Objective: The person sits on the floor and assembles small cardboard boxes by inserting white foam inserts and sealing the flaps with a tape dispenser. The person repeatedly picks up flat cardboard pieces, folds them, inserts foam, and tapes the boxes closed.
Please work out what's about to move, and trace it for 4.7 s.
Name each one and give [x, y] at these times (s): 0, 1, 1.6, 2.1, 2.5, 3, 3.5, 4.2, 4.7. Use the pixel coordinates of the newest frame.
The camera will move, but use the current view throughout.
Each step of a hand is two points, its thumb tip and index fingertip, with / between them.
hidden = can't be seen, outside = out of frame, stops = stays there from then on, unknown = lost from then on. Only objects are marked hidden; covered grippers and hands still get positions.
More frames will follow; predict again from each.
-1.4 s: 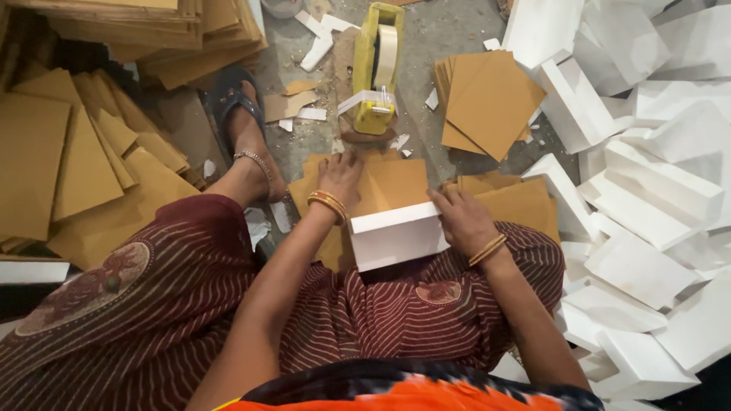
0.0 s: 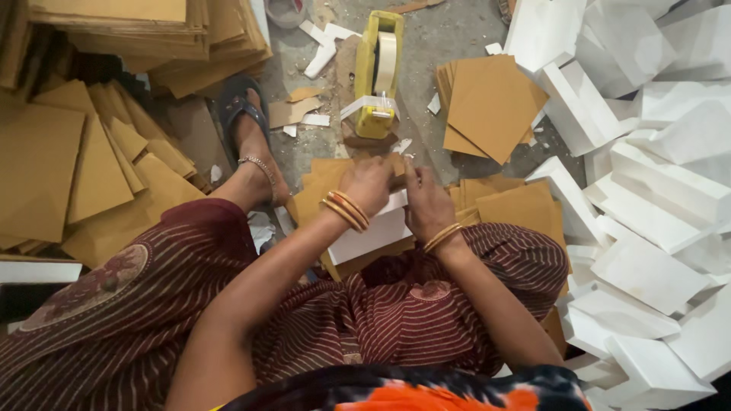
white and brown folded cardboard box blank: [372, 219] [361, 189] [361, 181] [365, 180] [366, 181] [365, 179] [364, 181] [364, 180] [340, 194]
brown cardboard sheet: [495, 106] [495, 106] [495, 106] [495, 106] [485, 97] [488, 92] [537, 47] [473, 74] [394, 166]
brown cardboard sheet: hidden hidden hidden hidden hidden hidden hidden [514, 79] [480, 94]
left hand: [391, 187]/[386, 179] [374, 180]/[380, 151] [359, 176]/[349, 154] [362, 176]/[352, 153] [361, 176]/[351, 155] [361, 175]/[350, 153] [360, 176]/[350, 156] [362, 175]/[353, 155] [350, 173]/[350, 157]
right hand: [416, 200]/[410, 162] [385, 182]/[396, 153] [479, 137]/[499, 129] [503, 130]/[535, 132] [495, 132]/[533, 127] [500, 100]/[523, 117] [554, 53]/[564, 63] [472, 116]/[465, 104] [412, 204]/[396, 176]

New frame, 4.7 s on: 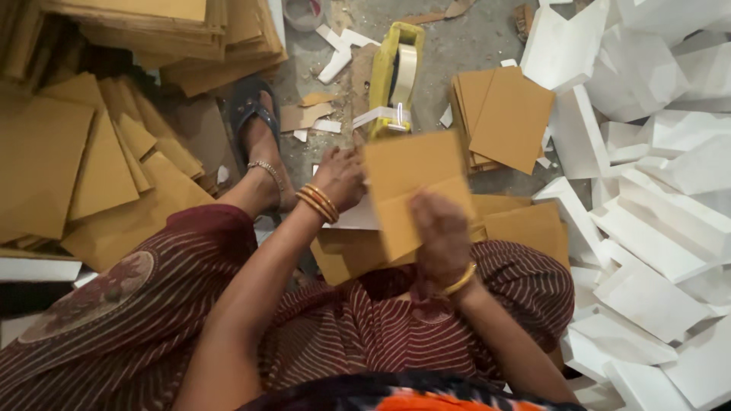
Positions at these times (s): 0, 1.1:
white and brown folded cardboard box blank: [354, 205] [377, 188]
brown cardboard sheet: [418, 190] [370, 213]
right hand: [430, 225]/[417, 197] [407, 207]/[411, 199]

